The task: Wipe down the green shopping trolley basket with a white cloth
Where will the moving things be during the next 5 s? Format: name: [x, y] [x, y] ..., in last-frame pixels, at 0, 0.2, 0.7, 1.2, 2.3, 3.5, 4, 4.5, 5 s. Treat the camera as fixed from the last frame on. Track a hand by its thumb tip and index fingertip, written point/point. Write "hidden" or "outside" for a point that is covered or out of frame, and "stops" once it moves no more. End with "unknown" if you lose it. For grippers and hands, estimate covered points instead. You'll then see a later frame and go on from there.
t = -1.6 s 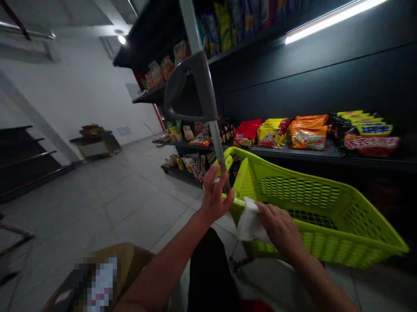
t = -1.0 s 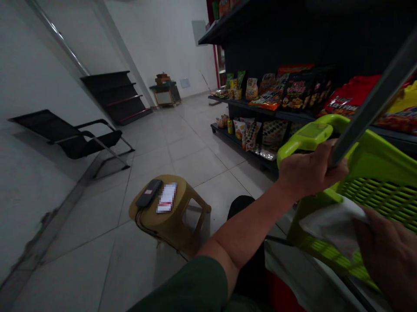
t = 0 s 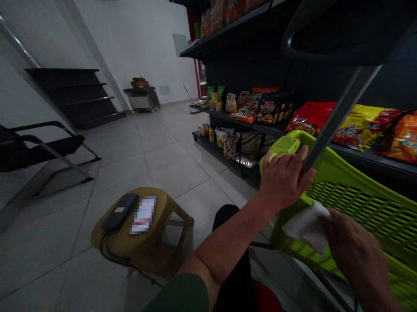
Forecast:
green shopping trolley: [352, 204] [328, 197] [338, 190] [352, 209] [342, 205] [346, 204] [346, 204] [356, 207] [358, 208]
white cloth: [308, 225] [305, 223] [296, 215] [338, 244] [363, 261] [329, 239] outside [351, 253] [369, 268]
left hand: [312, 173]/[305, 149] [310, 180]/[296, 171] [307, 173]/[295, 167] [298, 172]/[287, 172] [309, 194]/[317, 192] [311, 191]/[319, 188] [313, 191]/[324, 189] [313, 190]/[331, 182] [322, 206]/[312, 203]
right hand: [320, 221]/[324, 212] [317, 219]/[321, 215] [303, 201]/[306, 197] [348, 231]/[347, 230] [373, 247]/[372, 246] [332, 224]/[334, 226] outside [359, 245]/[357, 238] [382, 261]/[378, 252]

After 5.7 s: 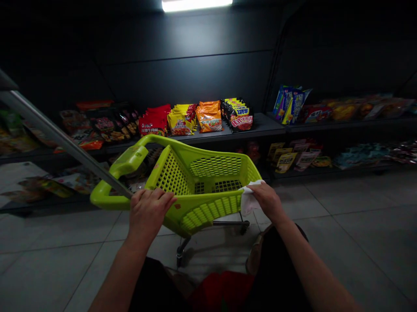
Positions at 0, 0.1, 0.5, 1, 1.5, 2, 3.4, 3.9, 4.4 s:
white cloth: [248, 199] [236, 201] [189, 205] [243, 192] [195, 199] [199, 206] [180, 206] [178, 214] [183, 210]
left hand: [174, 198]/[172, 196] [172, 198]/[169, 196] [174, 198]/[170, 197] [172, 202]/[181, 189] [177, 199]/[184, 191] [179, 196]/[186, 191] [171, 193]/[178, 189] stops
right hand: [253, 192]/[245, 187] [240, 192]/[234, 187] [194, 199]/[187, 193] [247, 181]/[243, 177] [198, 197]/[192, 192] [195, 208]/[191, 200] [179, 209]/[174, 202] [177, 223]/[170, 221] [181, 216]/[177, 211]

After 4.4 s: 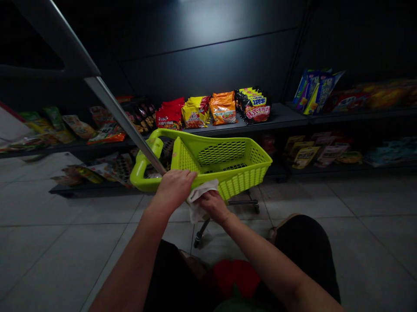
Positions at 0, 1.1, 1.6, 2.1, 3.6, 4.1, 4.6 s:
white cloth: [199, 197] [259, 171] [259, 174] [249, 180] hidden [214, 203] [204, 205]
left hand: [190, 180]/[195, 176] [205, 176]/[198, 180] stops
right hand: [197, 202]/[193, 198] [256, 173]/[257, 170] [263, 170]/[266, 167] [251, 177]/[252, 173] unknown

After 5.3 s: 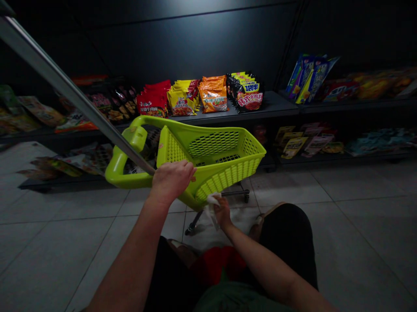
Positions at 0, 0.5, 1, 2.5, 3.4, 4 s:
white cloth: [212, 205] [202, 206] [191, 206] [249, 176] [253, 177] [248, 175]

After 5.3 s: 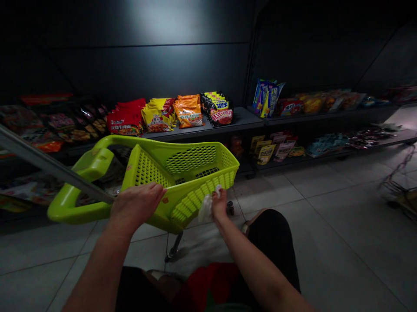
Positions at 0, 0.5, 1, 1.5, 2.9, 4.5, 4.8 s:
white cloth: hidden [189, 213] [172, 227] [173, 220] [204, 205] hidden [201, 218]

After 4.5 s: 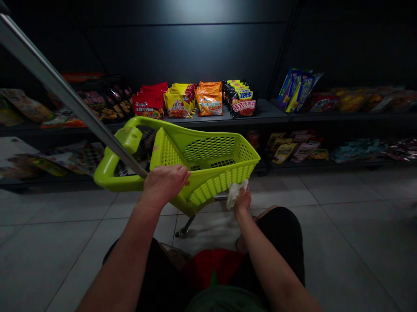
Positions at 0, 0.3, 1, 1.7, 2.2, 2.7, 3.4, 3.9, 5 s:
green shopping trolley: [189, 162] [190, 162] [190, 162] [191, 162] [190, 163] [191, 161] [186, 165] [188, 174] [186, 181]
white cloth: hidden [212, 205] [221, 200] [192, 218] [195, 217] [217, 201] [252, 175] [239, 203] [239, 234]
left hand: [188, 174]/[181, 178] [190, 173]/[182, 178] [190, 174]/[182, 178] [189, 174]/[182, 178] [188, 174]/[180, 178] [187, 173]/[182, 178] [178, 178]/[173, 182] [192, 181]/[186, 186] [179, 200]/[174, 208]

